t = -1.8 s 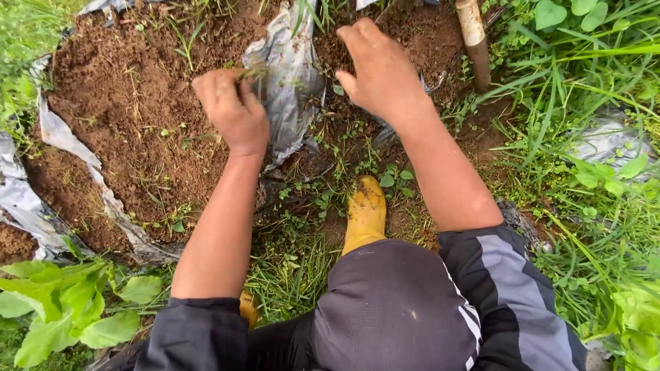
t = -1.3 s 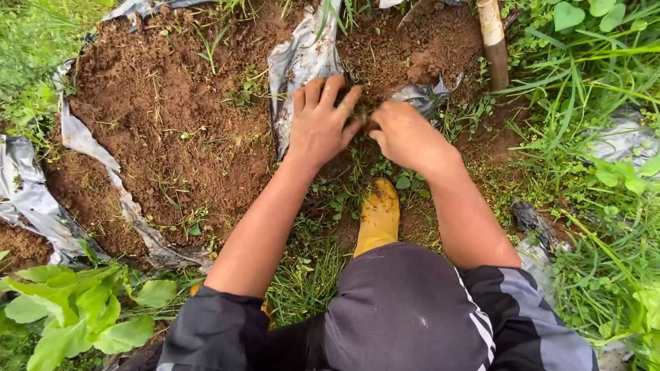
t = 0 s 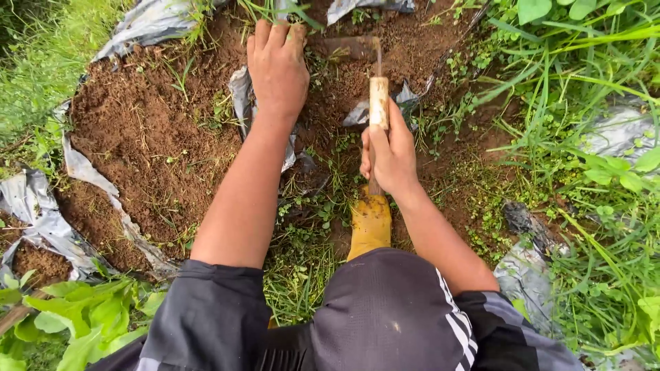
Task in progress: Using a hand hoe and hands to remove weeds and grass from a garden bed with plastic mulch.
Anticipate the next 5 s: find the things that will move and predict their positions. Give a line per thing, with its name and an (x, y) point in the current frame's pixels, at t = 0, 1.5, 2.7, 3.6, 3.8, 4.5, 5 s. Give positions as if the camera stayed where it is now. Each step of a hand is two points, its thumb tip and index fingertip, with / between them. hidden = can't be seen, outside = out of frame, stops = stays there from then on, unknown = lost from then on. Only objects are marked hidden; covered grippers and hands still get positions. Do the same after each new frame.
hand hoe with wooden handle: (378, 91) (407, 76) (422, 60) (393, 67) (431, 110) (461, 153) (418, 179)
left hand: (287, 47)/(296, 27) (331, 58)/(318, 43) (329, 58)/(314, 50) (314, 50)/(296, 25) (355, 66)/(341, 37) (369, 162)/(359, 157) (351, 145)/(347, 136)
right hand: (372, 127)/(379, 90) (390, 114)/(417, 80) (408, 98)/(432, 63) (387, 106)/(397, 67) (417, 140)/(428, 110) (443, 180)/(460, 151) (406, 206)/(418, 179)

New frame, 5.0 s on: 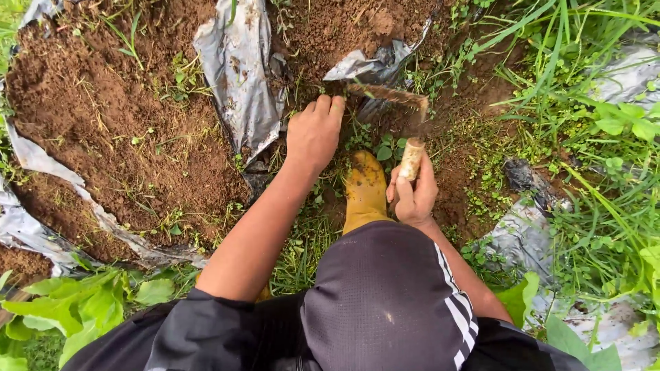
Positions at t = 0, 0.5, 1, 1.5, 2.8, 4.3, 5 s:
hand hoe with wooden handle: (415, 144) (397, 134) (392, 137) (417, 157) (399, 152) (383, 155) (368, 169)
wide piece of silver plastic mulch: (239, 77) (239, 77) (239, 77) (239, 77) (239, 77) (261, 105) (261, 107)
left hand: (338, 110)/(333, 100) (324, 107)/(320, 96) (320, 110)/(316, 100) (355, 121)/(343, 123) (346, 128)/(346, 138) (277, 185)/(284, 181) (269, 170)/(243, 149)
right hand: (402, 174)/(414, 144) (387, 160)/(399, 133) (387, 161)/(397, 138) (406, 180)/(416, 155) (392, 179)/(399, 155) (377, 181)/(378, 160) (367, 193)/(368, 171)

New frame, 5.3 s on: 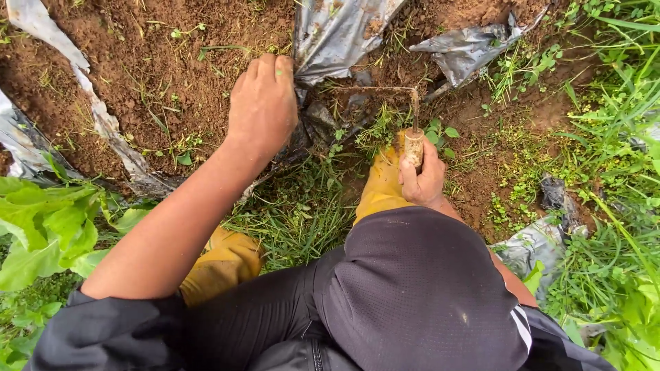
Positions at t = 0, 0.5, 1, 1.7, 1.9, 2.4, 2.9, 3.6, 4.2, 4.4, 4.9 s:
hand hoe with wooden handle: (414, 134) (451, 130) (472, 118) (413, 139) (458, 119) (288, 21) (238, 118) (262, 114) (251, 95) (281, 135) (236, 116)
wide piece of silver plastic mulch: (338, 31) (343, 25) (348, 5) (342, 19) (338, 2) stops
left hand: (274, 86)/(281, 58) (339, 90)/(342, 81) (340, 95)/(342, 91) (327, 111)/(328, 106) (335, 180)/(336, 180) (171, 163)/(165, 122) (205, 202)/(198, 195) (176, 195)/(173, 172) (235, 247)/(241, 226) (225, 234)/(224, 216) (225, 229)/(222, 210)
right hand: (407, 158)/(413, 135) (435, 154)/(439, 136) (446, 143)/(456, 117) (410, 163)/(411, 146) (438, 143)/(439, 123) (310, 68)/(307, 55) (259, 148)/(264, 142) (281, 144)/(286, 138) (267, 127)/(277, 120) (295, 162)/(304, 153) (251, 147)/(259, 148)

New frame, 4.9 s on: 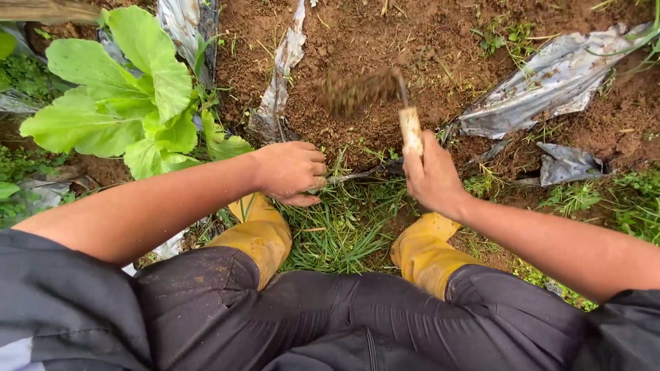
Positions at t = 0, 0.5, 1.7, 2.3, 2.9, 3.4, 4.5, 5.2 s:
hand hoe with wooden handle: (409, 116) (403, 81) (333, 80) (344, 112) (300, 96) (327, 121) (329, 32) outside
narrow torn strip of plastic mulch: (275, 91) (282, 105) (279, 169) (273, 170) stops
left hand: (318, 202)/(315, 183) (278, 78)/(292, 64) (266, 152)/(256, 150) (212, 129)/(223, 143) (188, 117)/(207, 114) (209, 113)/(209, 122) (234, 89)/(223, 93) (221, 79)/(233, 67)
right hand: (408, 147)/(405, 151) (397, 113)/(395, 120) (339, 116)/(338, 116) (351, 142)/(355, 142) (313, 128)/(318, 126) (338, 150)/(345, 151) (331, 73)/(329, 78) (328, 28)/(327, 32)

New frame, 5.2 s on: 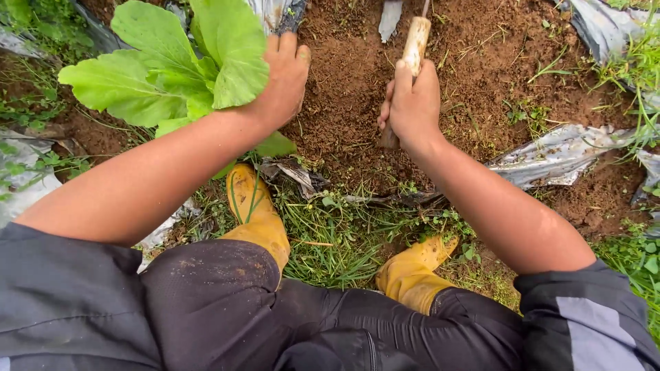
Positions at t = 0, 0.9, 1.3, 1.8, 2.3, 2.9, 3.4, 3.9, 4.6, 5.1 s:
hand hoe with wooden handle: (419, 29) (431, 33) (415, 22) (412, 2) (374, 35) (362, 155) (505, 93) (524, 48) (504, 36) (482, 62)
left hand: (274, 79)/(290, 71) (299, 89)/(313, 39) (291, 80)/(295, 60) (296, 55)/(303, 26) (277, 44)/(297, 38) (278, 44)/(295, 33) (302, 56)/(293, 37) (326, 74)/(289, 70) (313, 74)/(296, 56) (308, 77)/(293, 54)
right hand: (402, 64)/(396, 67) (414, 69)/(407, 70) (394, 57)/(388, 57) (385, 28)/(381, 36) (350, 66)/(345, 71) (362, 185)/(365, 188) (480, 112)/(467, 115) (491, 71)/(480, 71) (478, 60)/(464, 64) (456, 87)/(443, 94)

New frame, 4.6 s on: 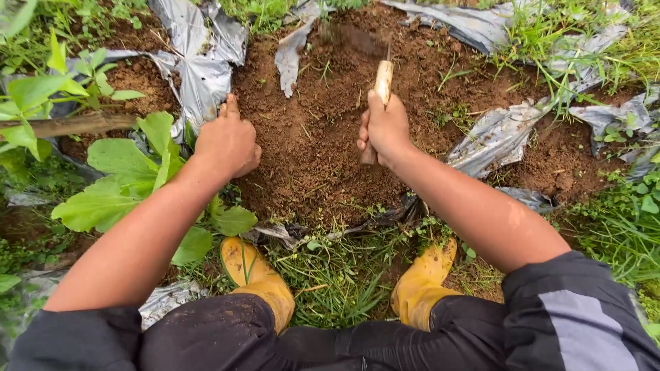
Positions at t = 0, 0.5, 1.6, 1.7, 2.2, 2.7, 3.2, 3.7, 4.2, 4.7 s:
hand hoe with wooden handle: (385, 70) (377, 95) (480, 165) (496, 148) (536, 152) (513, 155) (537, 134) (524, 165) (462, 170) (467, 136)
wide piece of silver plastic mulch: (498, 139) (498, 139) (498, 139) (498, 139) (498, 139) (490, 156) (497, 147) (511, 153) (528, 143) (528, 143)
left hand: (253, 147)/(236, 138) (250, 151)/(233, 138) (381, 143)/(385, 121) (403, 136)/(408, 108) (408, 141)/(404, 104) (405, 147)/(407, 104) (406, 146)/(408, 103) (407, 148)/(406, 106) (401, 120)/(403, 114) (363, 103)/(371, 63)
right hand: (372, 95)/(367, 100) (365, 120)/(359, 128) (464, 185)/(459, 188) (475, 170)/(471, 169) (514, 177)/(513, 176) (501, 186)/(501, 186) (522, 165)/(519, 169) (519, 196)/(521, 202) (461, 196)/(459, 207) (459, 162)/(453, 163)

